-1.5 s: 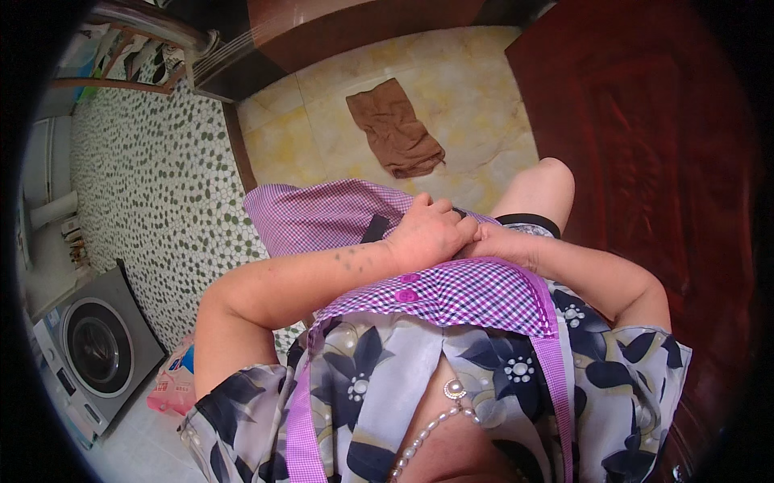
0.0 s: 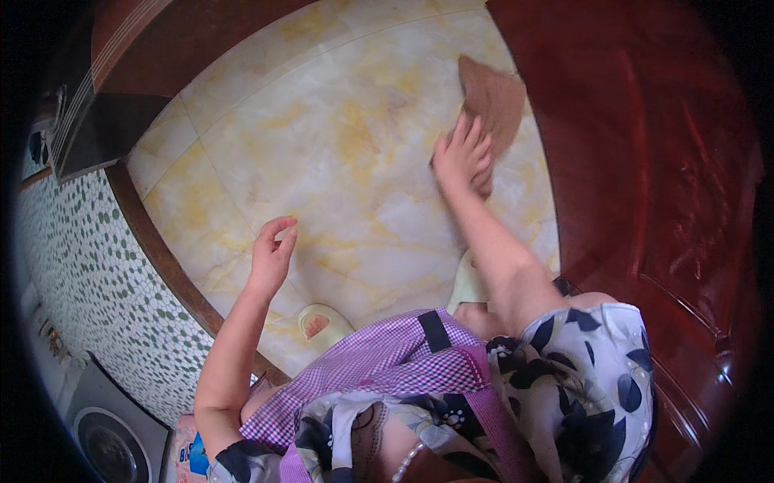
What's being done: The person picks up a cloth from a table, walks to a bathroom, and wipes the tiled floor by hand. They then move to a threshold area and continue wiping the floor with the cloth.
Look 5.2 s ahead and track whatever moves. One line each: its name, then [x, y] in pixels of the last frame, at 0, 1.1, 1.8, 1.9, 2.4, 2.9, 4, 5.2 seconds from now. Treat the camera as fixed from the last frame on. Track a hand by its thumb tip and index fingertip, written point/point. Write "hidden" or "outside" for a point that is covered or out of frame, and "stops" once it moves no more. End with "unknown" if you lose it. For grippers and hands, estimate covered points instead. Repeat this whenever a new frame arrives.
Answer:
brown cloth: [490, 111] [450, 80] [383, 201] [355, 147] [250, 273] [392, 151] [315, 344] [329, 283]
left hand: [290, 229]/[290, 220] [198, 268]/[200, 262] [184, 290]/[188, 283] [188, 312]/[192, 304] [260, 404]/[257, 395] outside outside outside
right hand: [442, 136]/[464, 115] [414, 63]/[434, 52] [400, 208]/[381, 199] [353, 161]/[334, 145] [262, 295]/[248, 294] [415, 178]/[395, 163] [335, 345]/[334, 350] [374, 299]/[367, 316]

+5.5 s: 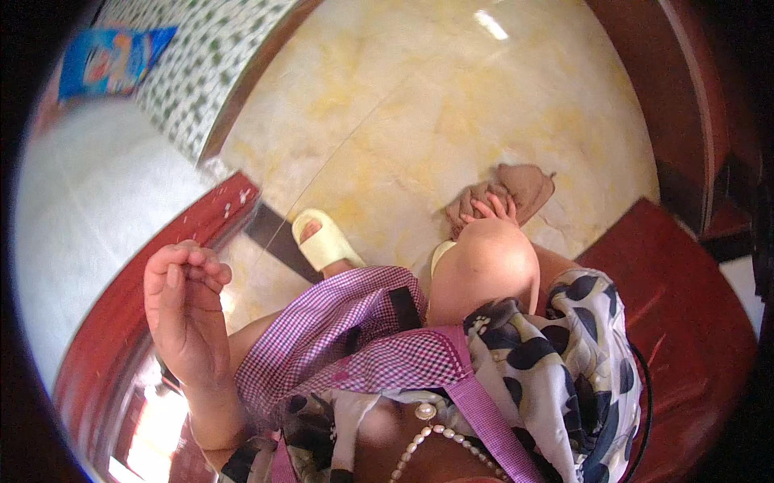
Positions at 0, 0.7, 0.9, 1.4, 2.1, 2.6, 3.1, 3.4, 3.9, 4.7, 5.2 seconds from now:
brown cloth: [505, 197] [565, 206] [586, 207] [500, 197] [518, 198] [549, 256] [467, 215] [378, 243] [417, 193] [455, 259] [406, 298]
left hand: [167, 270]/[183, 251] [351, 136]/[350, 125] [342, 147]/[336, 127] [392, 161]/[349, 128] [368, 130]/[358, 118] [319, 279]/[333, 257] [257, 347]/[272, 319] [275, 293]/[290, 274] [256, 233]/[265, 252] [262, 233]/[274, 246] [341, 211]/[335, 202]
right hand: [472, 235]/[462, 214] [554, 202]/[575, 196] [580, 208]/[597, 201] [507, 220]/[496, 206] [514, 233]/[512, 208] [569, 264]/[572, 241] [441, 238]/[453, 227] [381, 251]/[380, 234] [414, 162]/[438, 145] [465, 268]/[461, 251] [418, 319]/[413, 306]

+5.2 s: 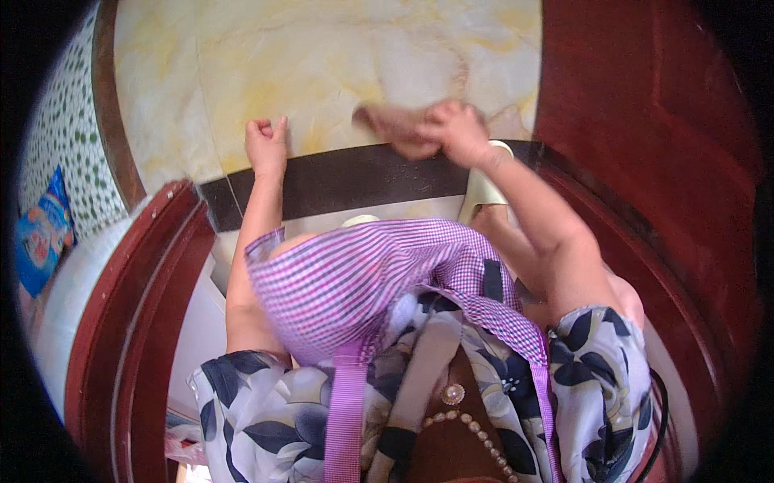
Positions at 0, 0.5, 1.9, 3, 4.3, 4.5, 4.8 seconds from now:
brown cloth: [405, 129] [488, 78] [316, 95] [281, 96] [457, 84] [413, 108] [360, 144]
left hand: [272, 116]/[262, 120] [266, 122]/[255, 131] [323, 279]/[329, 272] [304, 262]/[310, 259] [341, 249]/[344, 252] [346, 235]/[351, 236] [355, 240]/[361, 241]
right hand: [437, 136]/[418, 129] [520, 96]/[504, 67] [330, 99]/[330, 82] [295, 100]/[300, 79] [462, 108]/[462, 90] [421, 135]/[417, 116] [371, 175]/[365, 158]

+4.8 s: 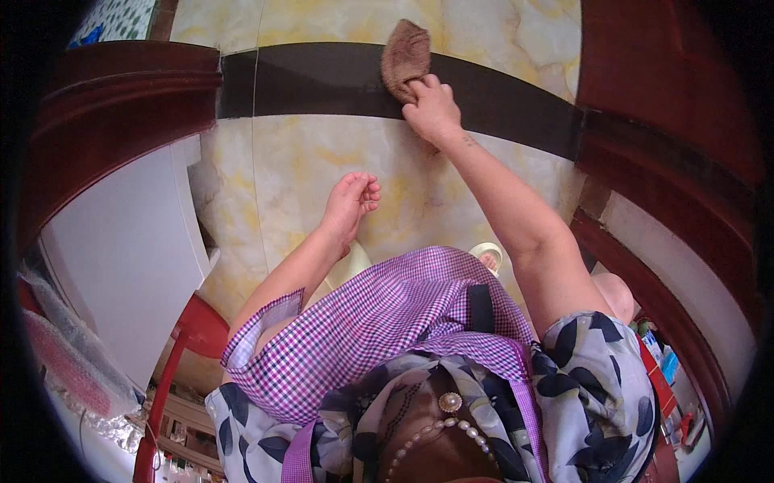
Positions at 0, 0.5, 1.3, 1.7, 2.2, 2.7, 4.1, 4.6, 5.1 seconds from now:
brown cloth: [408, 66] [386, 155] [437, 108] [390, 165] [409, 170] [405, 169] [374, 141] [401, 197] [417, 232]
left hand: [362, 173]/[369, 178] [350, 195]/[360, 199] [341, 189]/[352, 193] [352, 182]/[349, 167] [379, 163]/[387, 159] [367, 170]/[393, 172] [311, 171]/[328, 168] [308, 180]/[319, 177] [309, 177]/[320, 175]
right hand: [410, 105]/[409, 86] [418, 168]/[403, 156] [451, 140]/[425, 119] [425, 221]/[404, 192] [401, 185]/[424, 162] [397, 184]/[414, 155] [375, 171]/[359, 153] [408, 213]/[398, 198] [424, 241]/[414, 225]

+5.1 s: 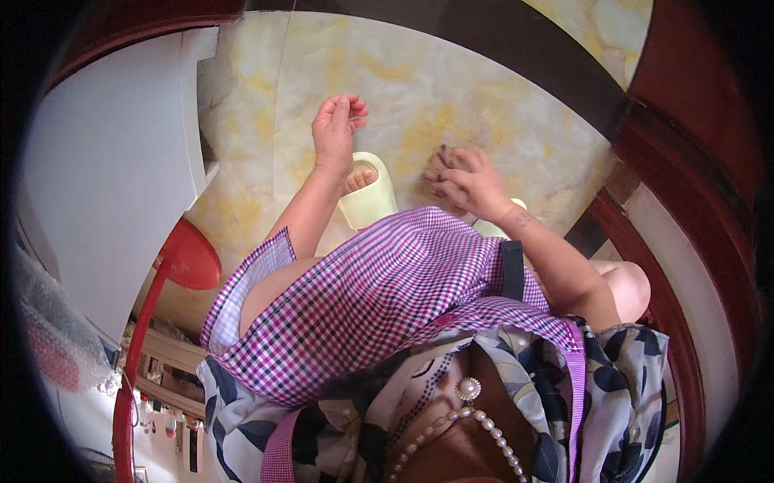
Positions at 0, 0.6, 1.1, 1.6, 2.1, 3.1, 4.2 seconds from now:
brown cloth: [444, 176] [369, 53] [502, 219] [499, 326] [369, 425] [302, 432] [275, 415]
left hand: [339, 97]/[351, 97] [243, 111]/[256, 103] [221, 319]/[234, 300] [335, 415]/[337, 409] [377, 424]/[378, 422] [335, 425]/[333, 422] [307, 416]/[306, 415]
right hand: [450, 186]/[443, 169] [372, 71]/[362, 62] [497, 210]/[500, 199] [486, 329]/[480, 312] [363, 428]/[362, 419] [301, 433]/[303, 429] [274, 416]/[274, 413]

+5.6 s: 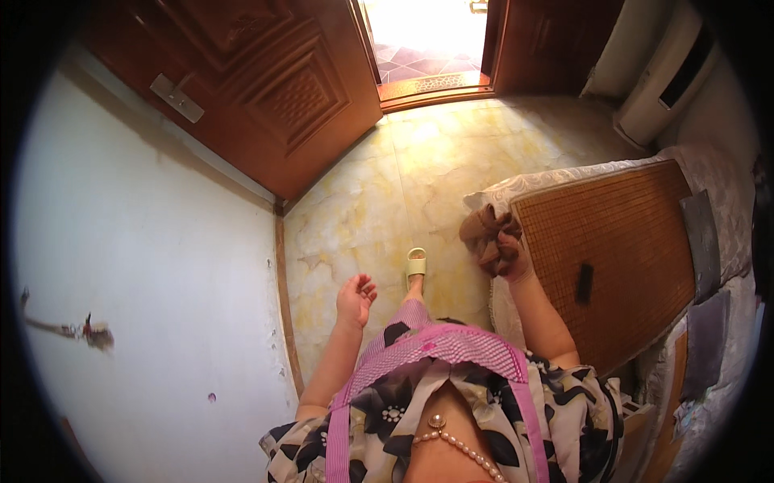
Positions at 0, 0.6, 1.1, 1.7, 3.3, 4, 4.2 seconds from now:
brown cloth: [491, 239] [558, 79] outside outside outside outside outside
left hand: [355, 274]/[360, 274] [480, 57]/[484, 61] outside outside outside outside outside
right hand: [503, 230]/[485, 221] [564, 72]/[553, 67] outside outside outside outside outside

